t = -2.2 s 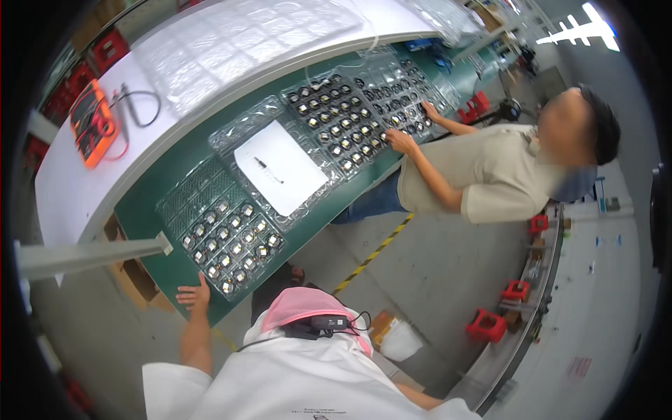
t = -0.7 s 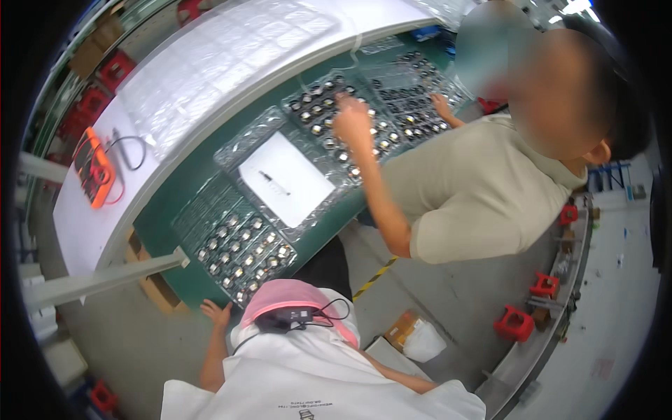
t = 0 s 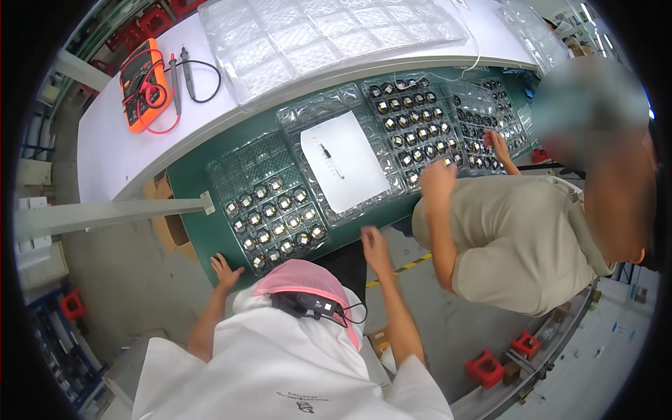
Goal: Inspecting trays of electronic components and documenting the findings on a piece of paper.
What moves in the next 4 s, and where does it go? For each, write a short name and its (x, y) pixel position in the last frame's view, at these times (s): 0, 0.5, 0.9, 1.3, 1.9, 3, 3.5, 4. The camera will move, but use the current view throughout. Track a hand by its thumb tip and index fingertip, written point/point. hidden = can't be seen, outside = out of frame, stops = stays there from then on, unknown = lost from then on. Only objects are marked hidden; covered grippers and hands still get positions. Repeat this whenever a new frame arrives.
white sheet of paper: (344, 162) (344, 162) (337, 165) (269, 199) (272, 203) (285, 215) (296, 206) (376, 135)
black pen: (332, 161) (332, 161) (296, 180) (240, 214) (371, 237) (415, 239) hidden hidden
left hand: (243, 268)/(216, 253) (244, 271)/(218, 253) (232, 263)/(219, 251) (230, 212)/(250, 205) (232, 244)/(234, 221) (226, 262)/(237, 237) (245, 250)/(252, 227) (321, 185)/(327, 159)
right hand: (367, 236)/(366, 232) (338, 177)/(341, 164) (312, 196)/(322, 185) (257, 229)/(249, 221) (341, 240)/(341, 228) (356, 243)/(362, 234) (359, 234)/(360, 225) (334, 188)/(324, 185)

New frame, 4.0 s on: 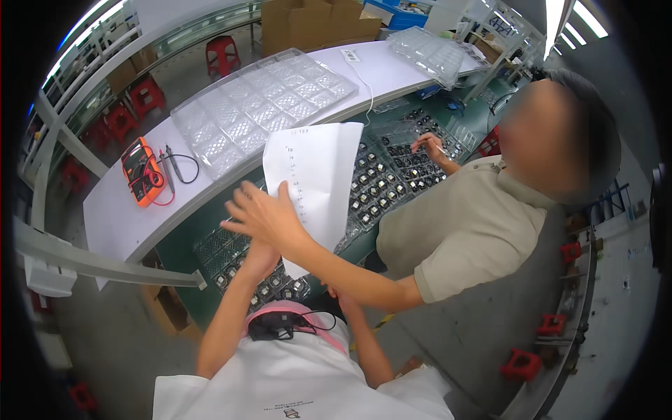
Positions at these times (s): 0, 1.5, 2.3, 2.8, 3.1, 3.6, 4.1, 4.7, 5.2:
white sheet of paper: (315, 189) (363, 60) stops
left hand: (275, 226)/(278, 211) (215, 168)/(216, 148) (239, 97)/(239, 88) stops
right hand: (297, 241)/(289, 241) (353, 260)/(346, 263) (317, 240)/(316, 228) (324, 260)/(320, 249) (337, 222)/(336, 218) (332, 232)/(330, 228) (343, 243)/(341, 240) (338, 233)/(336, 232) (313, 248)/(307, 244)

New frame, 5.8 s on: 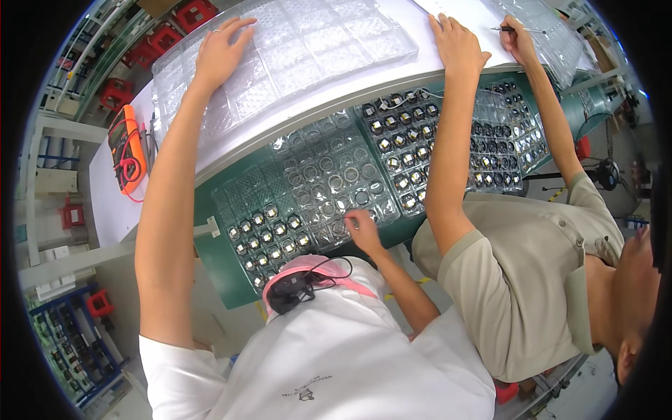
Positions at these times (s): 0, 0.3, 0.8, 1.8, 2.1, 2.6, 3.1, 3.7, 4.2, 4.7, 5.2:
left hand: (250, 32)/(253, 20) (248, 31)/(251, 19) (245, 33)/(249, 22) (246, 33)/(249, 23) (246, 33)/(249, 22) (245, 35)/(247, 25) (257, 35)/(254, 24) (246, 49)/(239, 32) (246, 50)/(236, 32) (240, 57)/(231, 33) (242, 57)/(234, 34)
right hand: (346, 224)/(347, 220) (337, 240)/(338, 235) (355, 225)/(347, 214) (378, 195)/(375, 188) (387, 226)/(384, 219) (349, 200)/(344, 189) (260, 13)/(265, 1) (256, 36)/(258, 23) (252, 45)/(247, 29) stops

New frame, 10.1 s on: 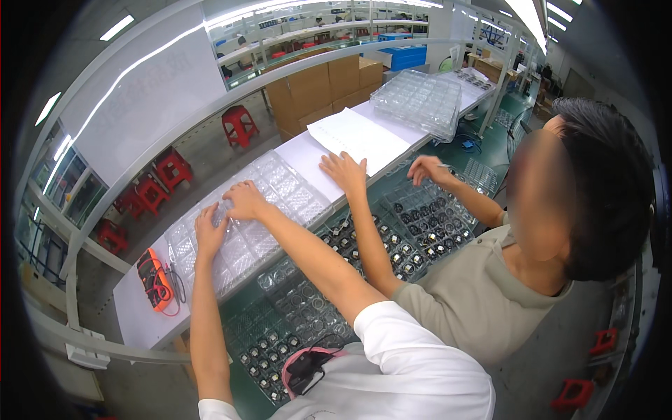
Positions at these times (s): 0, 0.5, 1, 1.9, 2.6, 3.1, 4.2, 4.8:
large empty clear plastic tray: (247, 219) (247, 219) (247, 219) (247, 219) (251, 232) (255, 231) stops
right hand: (229, 214)/(226, 199) (229, 214)/(227, 199) (229, 215)/(225, 200) (228, 214)/(225, 199) (221, 205)/(224, 199) (209, 179)/(213, 173) (217, 192)/(218, 191) (218, 192)/(220, 190)

